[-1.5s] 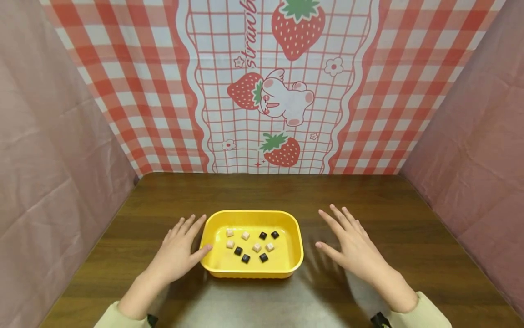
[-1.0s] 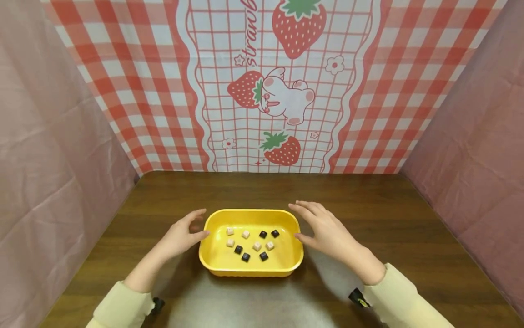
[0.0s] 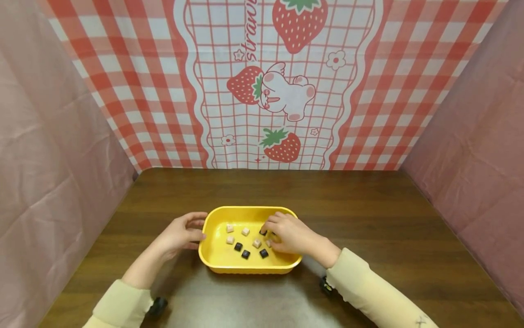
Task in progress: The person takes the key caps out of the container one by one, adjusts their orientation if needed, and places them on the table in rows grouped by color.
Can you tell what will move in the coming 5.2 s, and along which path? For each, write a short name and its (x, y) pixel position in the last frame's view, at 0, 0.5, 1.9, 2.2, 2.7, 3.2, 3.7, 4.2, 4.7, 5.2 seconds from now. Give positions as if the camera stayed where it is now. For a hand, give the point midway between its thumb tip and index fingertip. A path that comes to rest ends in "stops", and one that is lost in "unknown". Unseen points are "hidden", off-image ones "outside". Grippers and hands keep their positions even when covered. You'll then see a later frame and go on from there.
pale pink keycap: (269, 242) (269, 242) (281, 225) (294, 210) (306, 203) (308, 201) (309, 201) hidden hidden hidden
right hand: (271, 237) (272, 239) (285, 224) (299, 211) (312, 203) (313, 202) (314, 201) (310, 194) (300, 193) (282, 208)

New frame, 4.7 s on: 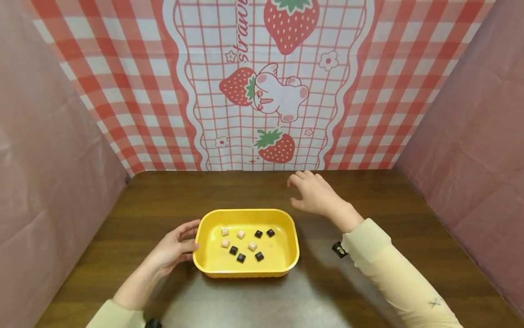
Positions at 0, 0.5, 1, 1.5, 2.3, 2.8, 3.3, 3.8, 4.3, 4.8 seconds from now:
pale pink keycap: (252, 247) (252, 247) (252, 247) (252, 247) (253, 245) (258, 240) (279, 213) (304, 201) (312, 203) (313, 202)
right hand: (295, 194) (276, 210) (261, 230) (256, 244) (259, 244) (263, 238) (286, 214) (310, 202) (318, 202) (318, 201)

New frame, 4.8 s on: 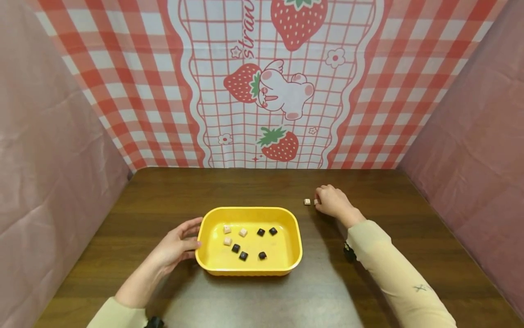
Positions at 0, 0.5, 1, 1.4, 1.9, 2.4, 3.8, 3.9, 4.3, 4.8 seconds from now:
pale pink keycap: (243, 232) (243, 232) (243, 232) (243, 232) (243, 232) (243, 232) (250, 231) (252, 228) (264, 219) (280, 208)
right hand: (322, 201) (321, 199) (306, 194) (286, 194) (259, 209) (245, 228) (256, 226) (258, 224) (268, 216) (288, 207)

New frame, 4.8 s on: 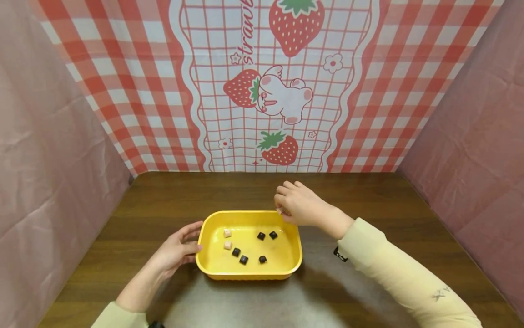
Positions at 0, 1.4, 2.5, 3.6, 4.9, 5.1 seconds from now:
pale pink keycap: (279, 210) (326, 204) (326, 205) hidden (327, 205) (327, 205)
right hand: (287, 210) (333, 204) (332, 204) (299, 207) (240, 237) (237, 239)

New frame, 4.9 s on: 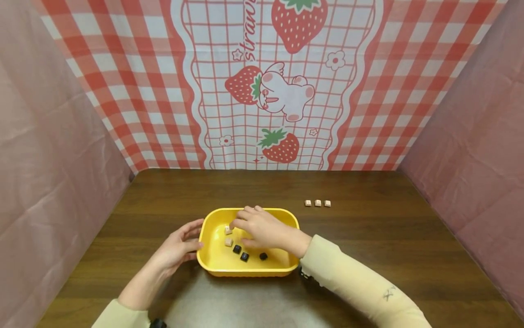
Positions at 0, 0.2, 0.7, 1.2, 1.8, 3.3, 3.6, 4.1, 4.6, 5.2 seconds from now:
pale pink keycap: (228, 242) (228, 242) (228, 242) (235, 241) (245, 245) (306, 206) (322, 202) (332, 202) (337, 203) (337, 203)
right hand: (241, 234) (237, 237) (236, 239) (242, 242) (252, 241) (313, 206) (329, 203) (338, 203) (344, 204) (344, 204)

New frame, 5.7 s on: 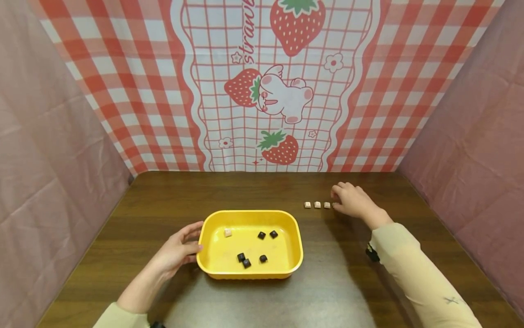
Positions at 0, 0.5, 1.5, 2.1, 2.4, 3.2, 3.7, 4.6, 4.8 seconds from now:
pale pink keycap: (228, 233) (228, 233) (228, 233) (228, 233) (228, 233) (228, 233) (230, 234) (256, 209) (271, 202)
right hand: (338, 201) (322, 194) (266, 192) (236, 210) (231, 224) (235, 233) (237, 232) (264, 207) (279, 201)

